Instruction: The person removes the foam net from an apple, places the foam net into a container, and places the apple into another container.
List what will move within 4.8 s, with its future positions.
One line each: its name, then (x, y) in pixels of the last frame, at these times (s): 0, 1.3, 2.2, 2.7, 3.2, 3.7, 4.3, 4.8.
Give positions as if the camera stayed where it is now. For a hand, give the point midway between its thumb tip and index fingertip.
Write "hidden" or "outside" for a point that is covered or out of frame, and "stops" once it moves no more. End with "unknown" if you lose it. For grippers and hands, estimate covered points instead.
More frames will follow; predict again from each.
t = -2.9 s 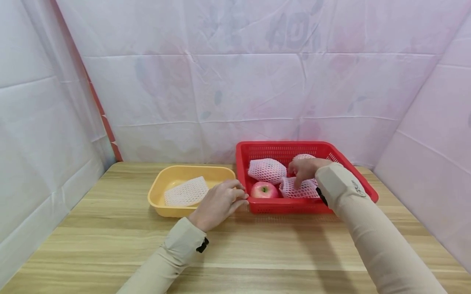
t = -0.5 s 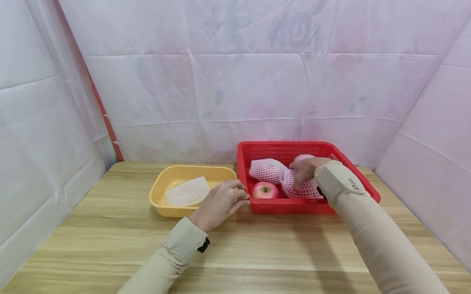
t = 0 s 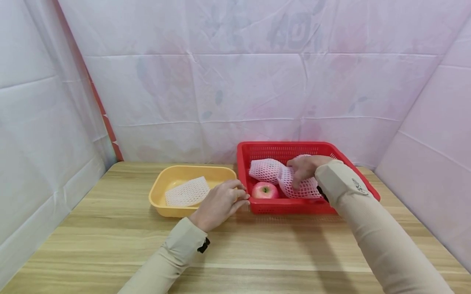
red apple: (300, 183) (300, 180) (301, 181) (301, 182) (301, 185) (300, 189) (297, 198) (295, 207)
white foam net: (298, 183) (299, 180) (300, 181) (300, 182) (300, 185) (299, 189) (296, 199) (293, 208)
right hand: (298, 180) (296, 175) (296, 176) (297, 177) (296, 181) (296, 188) (294, 197) (292, 205)

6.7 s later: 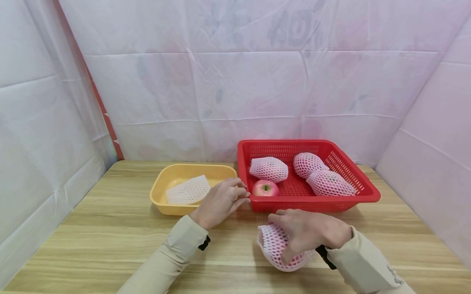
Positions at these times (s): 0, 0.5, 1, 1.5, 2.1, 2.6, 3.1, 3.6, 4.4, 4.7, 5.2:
red apple: (285, 247) (283, 257) stops
white foam net: (283, 248) (282, 258) (282, 259) (282, 258) (284, 258) (284, 258) (284, 258) (286, 260) (286, 258) stops
left hand: (257, 202) (257, 202) (257, 202) (258, 202) (266, 205) (276, 231) (284, 249) (297, 263) (295, 266) (292, 263) (288, 261)
right hand: (286, 250) (283, 256) (283, 259) (282, 259) (284, 250) (299, 242) (313, 241) stops

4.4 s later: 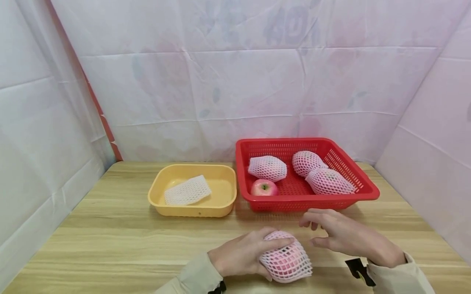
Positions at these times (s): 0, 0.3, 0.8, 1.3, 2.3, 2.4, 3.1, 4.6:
white foam net: (285, 257) (283, 257) (282, 257) (281, 256) (279, 256) (278, 256) (274, 258) (270, 256)
left hand: (294, 265) (291, 263) (287, 260) (283, 257) (273, 257) (272, 259) (268, 261) (264, 258)
right hand: (314, 242) (314, 241) (314, 240) (314, 240) (315, 242) (315, 243) (312, 248) (296, 264)

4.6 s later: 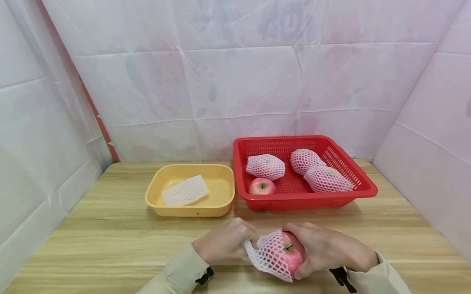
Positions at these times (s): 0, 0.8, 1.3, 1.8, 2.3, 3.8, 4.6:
white foam net: (269, 255) (252, 242) (247, 227) (244, 217) (233, 193) (213, 176) (212, 180)
left hand: (263, 257) (244, 241) (238, 229) (236, 222) (226, 202) (212, 185) (216, 189)
right hand: (295, 262) (297, 258) (299, 255) stops

